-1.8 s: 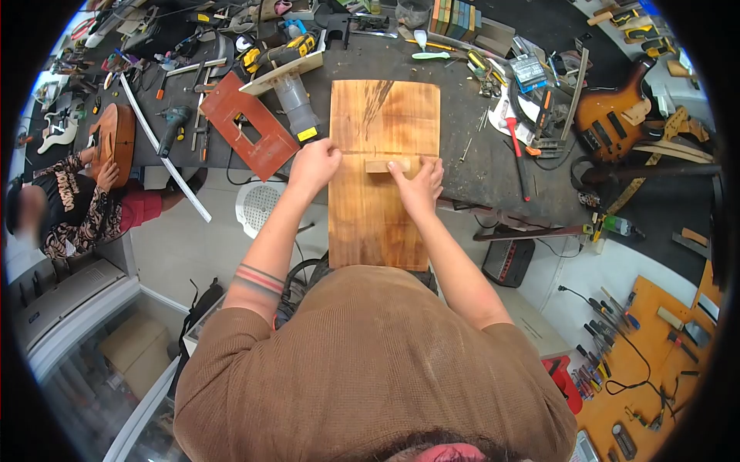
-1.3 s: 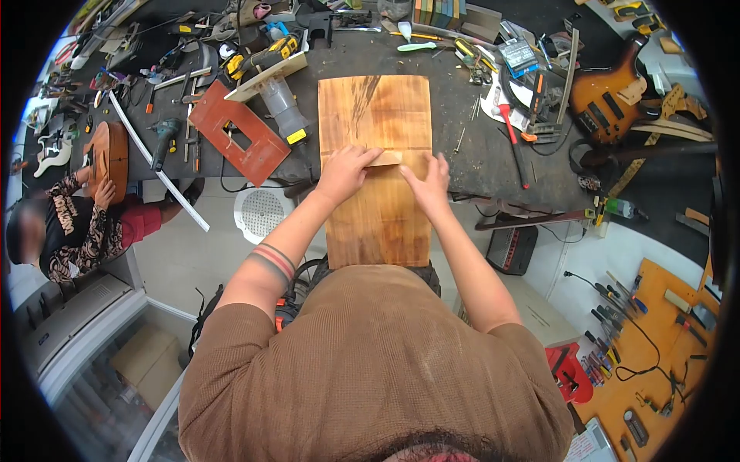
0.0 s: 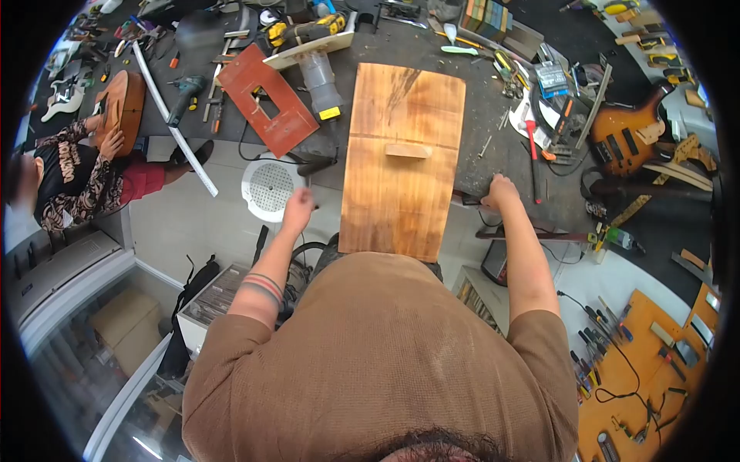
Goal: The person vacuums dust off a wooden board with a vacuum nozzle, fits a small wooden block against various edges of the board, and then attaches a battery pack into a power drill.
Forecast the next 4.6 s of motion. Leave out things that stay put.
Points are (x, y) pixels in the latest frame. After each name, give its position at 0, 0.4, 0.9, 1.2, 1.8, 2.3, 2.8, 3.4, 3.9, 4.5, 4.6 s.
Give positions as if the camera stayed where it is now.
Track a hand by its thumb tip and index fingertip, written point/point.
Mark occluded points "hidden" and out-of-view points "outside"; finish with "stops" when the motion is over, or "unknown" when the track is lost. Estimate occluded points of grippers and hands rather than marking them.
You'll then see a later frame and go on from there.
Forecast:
left hand: (311, 199)/(312, 192) (314, 232)/(319, 224) (320, 220)/(323, 210) (304, 235)/(313, 225) (314, 226)/(324, 216) (315, 221)/(320, 214) (317, 172)/(320, 164) (387, 159)/(404, 135) (385, 159)/(399, 138) (375, 147)/(363, 119) (382, 145)/(352, 114)
right hand: (484, 203)/(497, 184) (485, 204)/(498, 181) (485, 205)/(500, 180) (484, 205)/(499, 180) (485, 205)/(499, 181) (483, 201)/(496, 188) (485, 201)/(496, 186) (435, 154)/(437, 153) (427, 149)/(427, 146) (423, 150)/(434, 145) (424, 151)/(453, 142)

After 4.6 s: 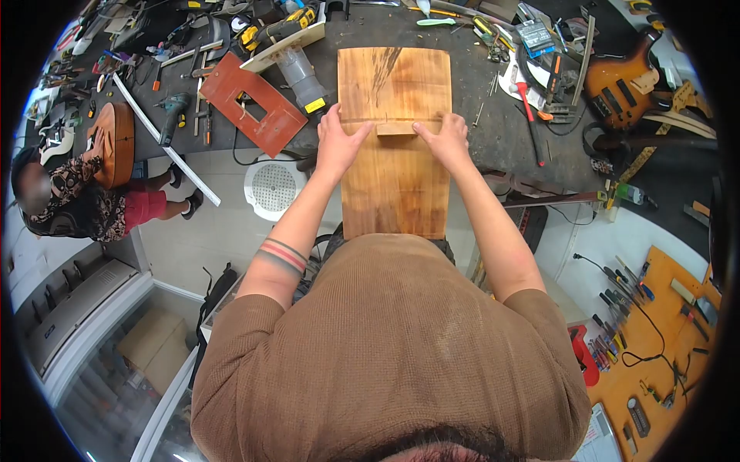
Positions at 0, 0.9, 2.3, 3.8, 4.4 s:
large wooden board: (395, 142) (395, 142) (394, 140) (397, 132) (450, 101)
small wooden block: (395, 128) (399, 126) hidden (383, 133) (380, 155)
left hand: (371, 128)/(336, 103) (390, 132)/(337, 103) unknown
right hand: (415, 127)/(444, 115) (412, 129)/(457, 117) (448, 121)/(456, 119) (440, 132)/(425, 119) (443, 242)/(445, 200)

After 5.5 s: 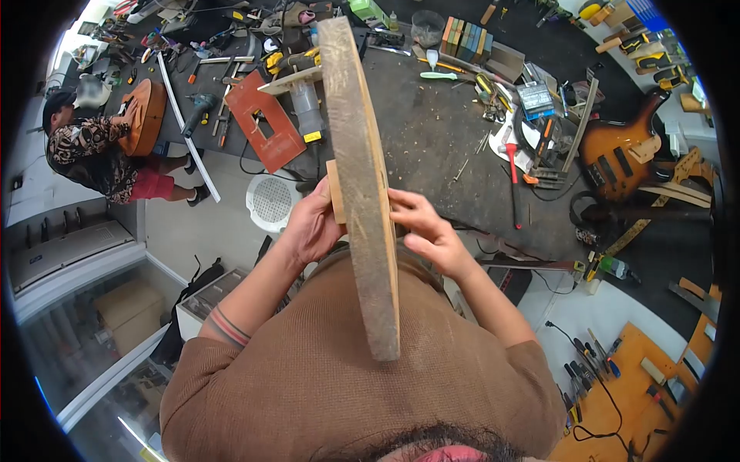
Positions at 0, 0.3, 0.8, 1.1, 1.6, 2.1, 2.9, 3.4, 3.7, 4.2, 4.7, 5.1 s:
large wooden board: (364, 191) (382, 193) (394, 198) (412, 201) (420, 198) (425, 200) (447, 191) (441, 193) (430, 188) (350, 187) (353, 97) (402, 54)
small wooden block: (335, 192) (347, 191) (353, 187) (355, 183) (351, 179) (352, 179) (363, 178) (360, 178) (356, 174) (327, 177) (222, 201) (269, 192)
left hand: (336, 185)/(352, 172) (338, 180)/(358, 173) (341, 172)/(355, 173) (367, 182)/(357, 164) (356, 175)/(350, 160) (354, 177)/(356, 160) (355, 177)/(361, 161) (359, 178)/(354, 160) (361, 176)/(354, 158) (330, 184)/(333, 160) (222, 202)/(222, 193) (270, 199)/(270, 181)
right hand: (405, 247)/(390, 213) (395, 247)/(398, 167) (386, 244)/(393, 149) (390, 244)/(387, 159) (382, 232)/(380, 157) (381, 240)/(385, 154) (376, 231)/(396, 150) (386, 228)/(407, 148) (387, 225)/(408, 141) (331, 233)/(280, 196) (275, 58)/(332, 6) outside

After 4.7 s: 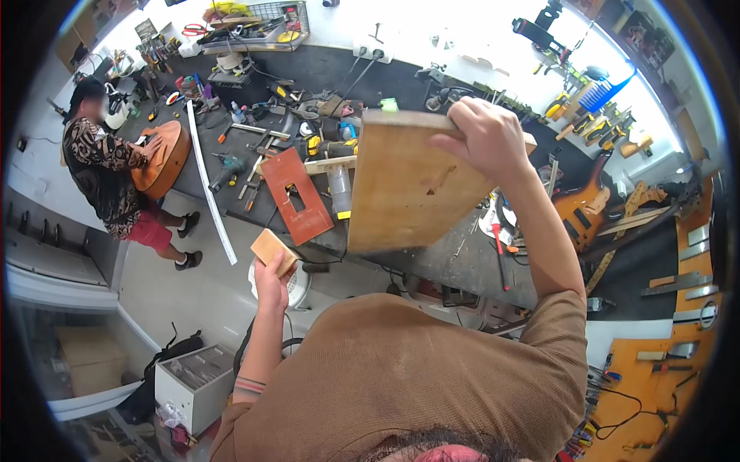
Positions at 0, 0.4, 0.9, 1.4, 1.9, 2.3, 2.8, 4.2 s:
large wooden board: (416, 179) (435, 153) (438, 152) (440, 160) stops
small wooden block: (274, 252) (325, 249) (401, 266) (427, 255) stops
left hand: (278, 251)/(273, 245) (332, 253)/(325, 240) (394, 272)/(396, 252) (408, 261)/(407, 249) (296, 344)/(290, 341) (273, 372)/(269, 364) (163, 372)/(157, 364) (64, 256)/(64, 250)
right hand: (430, 140)/(462, 123) (445, 97)/(472, 99) (467, 90)/(469, 76) (439, 288)/(436, 266) (391, 287)/(382, 280) (293, 312)/(292, 306) (161, 346)/(162, 345) (70, 250)/(72, 250)

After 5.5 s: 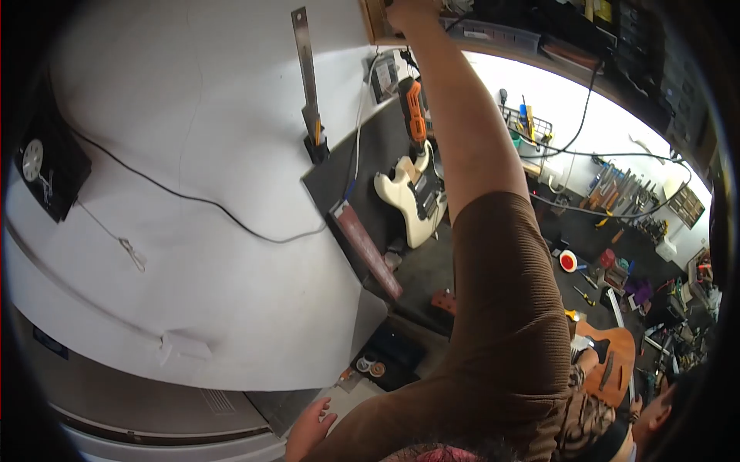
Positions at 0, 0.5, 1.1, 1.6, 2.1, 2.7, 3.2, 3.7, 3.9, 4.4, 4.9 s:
black battery pack: hidden hidden (389, 428) outside hidden hidden (644, 407) (660, 380) stops
teal cordless drill: (651, 382) (651, 382) (651, 382) (651, 382) (651, 382) (651, 382) (651, 382) (658, 375) (669, 369) (683, 361) (680, 359)
left hand: (336, 417)/(327, 400) (322, 411)/(316, 393) (326, 423)/(339, 410) outside unknown
right hand: (397, 6)/(402, 1) (407, 4)/outside (380, 406)/(381, 406) outside unknown

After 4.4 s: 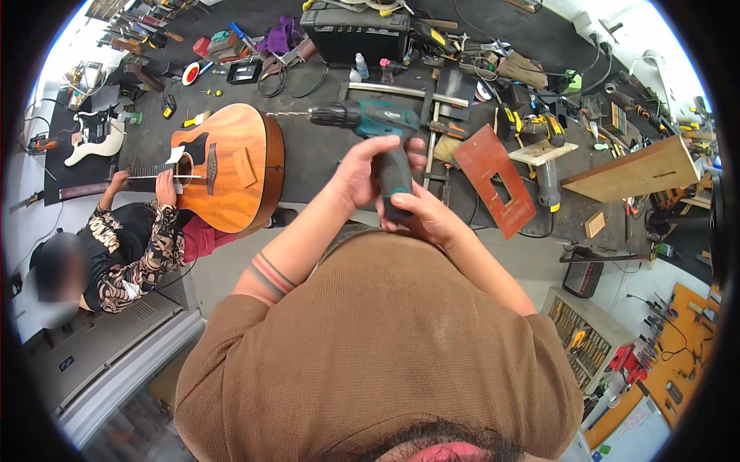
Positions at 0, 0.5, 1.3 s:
teal cordless drill: (383, 125) (289, 131) (267, 170)
left hand: (390, 136)/(415, 147) (310, 134)/(315, 138) (302, 171)/(307, 167)
right hand: (398, 197)/(382, 190) (326, 195)/(329, 176) (317, 229)/(320, 237)

